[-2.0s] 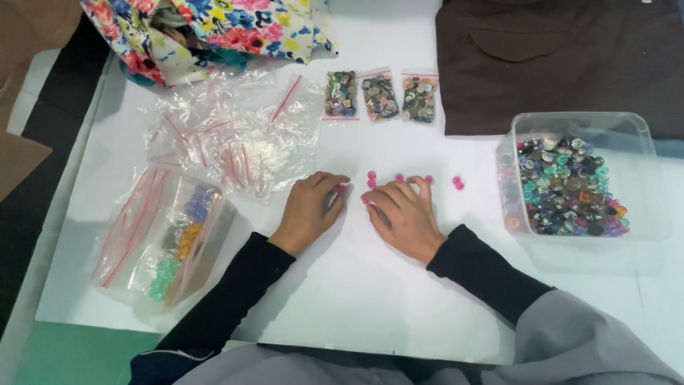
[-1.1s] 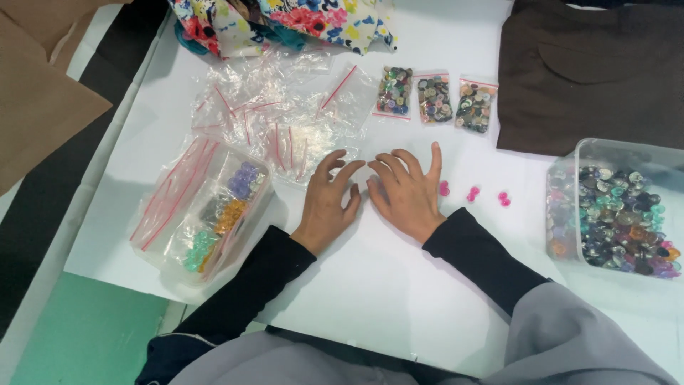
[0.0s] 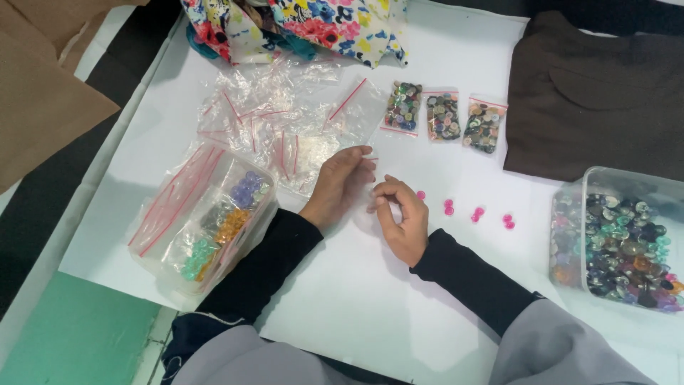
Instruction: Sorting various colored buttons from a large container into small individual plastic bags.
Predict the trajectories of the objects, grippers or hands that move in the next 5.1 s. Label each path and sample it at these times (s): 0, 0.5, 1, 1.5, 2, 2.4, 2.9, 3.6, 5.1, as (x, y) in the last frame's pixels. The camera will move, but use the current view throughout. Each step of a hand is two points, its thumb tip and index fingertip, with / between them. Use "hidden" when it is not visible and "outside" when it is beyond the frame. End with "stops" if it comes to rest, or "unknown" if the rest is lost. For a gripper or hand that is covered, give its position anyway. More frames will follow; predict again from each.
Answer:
small clear zip bag: (358, 190) (372, 223) (381, 214) (386, 210) (373, 196) (363, 186) (394, 210) (386, 197) (397, 186)
pair of pink buttons: (449, 207) (449, 207) (449, 207) (449, 207) (449, 207) (449, 207) (449, 207) hidden (436, 213)
pair of pink buttons: hidden hidden hidden hidden hidden hidden (444, 177) (379, 219) hidden
left hand: (354, 149)/(370, 151) (389, 193)/(384, 192) (372, 162)/(400, 180) (384, 170)/(402, 185) (373, 155)/(393, 170) (352, 144)/(376, 149) (396, 176)/(417, 188) (378, 157)/(404, 168) (390, 149)/(414, 154)
right hand: (380, 196)/(374, 196) (392, 196)/(386, 187) (411, 188)/(403, 187) (421, 191)/(410, 184) (424, 186)/(421, 172) (398, 208)/(389, 200) (448, 184)/(441, 171) (420, 209)/(413, 206) (432, 217)/(428, 202)

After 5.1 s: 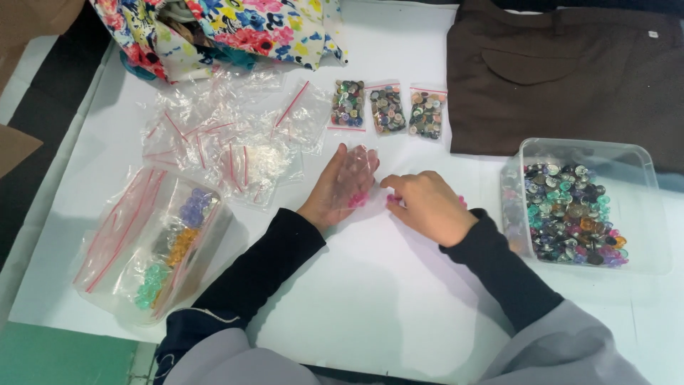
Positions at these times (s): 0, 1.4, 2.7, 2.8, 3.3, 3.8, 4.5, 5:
small clear zip bag: (354, 180) (387, 188) (409, 200) (408, 200) (405, 192) (407, 196) (406, 167) (428, 162)
pair of pink buttons: (461, 202) (461, 202) (461, 202) (461, 202) (457, 202) (447, 174) hidden hidden
pair of pink buttons: (430, 196) (430, 196) (456, 176) (439, 186) hidden hidden hidden hidden
left hand: (340, 144)/(368, 146) (381, 150)/(407, 160) (411, 168)/(430, 174) (417, 175)/(433, 178) (400, 155)/(422, 165) (411, 169)/(432, 178) (384, 140)/(414, 142) (414, 189)/(414, 182)
right hand: (389, 204)/(385, 191) (441, 233)/(435, 230) (455, 182)/(450, 170) (439, 192)/(432, 179) (464, 211)/(465, 208) (444, 178)/(440, 166) (409, 189)/(418, 167) (425, 182)/(430, 177)

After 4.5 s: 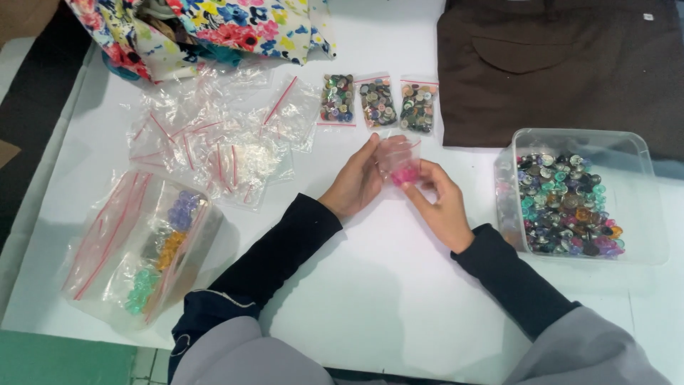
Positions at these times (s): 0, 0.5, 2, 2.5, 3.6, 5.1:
small clear zip bag: (399, 161) (421, 155) (410, 162) (416, 158) (410, 158) (407, 158)
left hand: (375, 134)/(406, 135) (407, 183)/(408, 176) (407, 195)/(405, 188) (408, 189)/(403, 184) (407, 188)/(404, 183) (412, 175)/(410, 181)
right hand: (402, 183)/(411, 161) (419, 176)/(423, 170) (411, 187)/(410, 182) (419, 176)/(415, 178) (421, 178)/(411, 180) (427, 175)/(419, 170)

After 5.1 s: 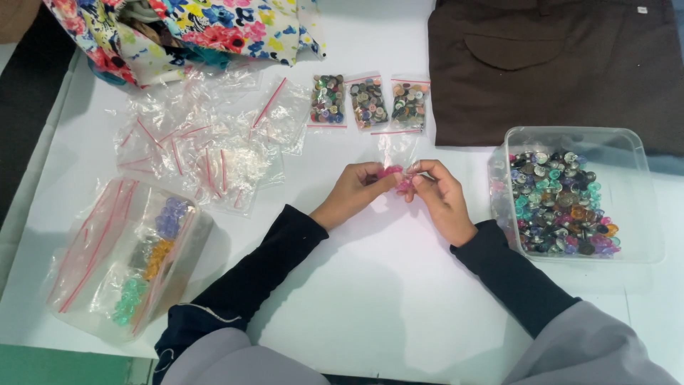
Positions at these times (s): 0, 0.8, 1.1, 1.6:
small clear zip bag: (398, 160) (411, 161) (409, 170) (415, 164)
left hand: (403, 178)/(402, 183) (398, 178)/(395, 175) (397, 178)/(396, 180) (400, 195)/(399, 173)

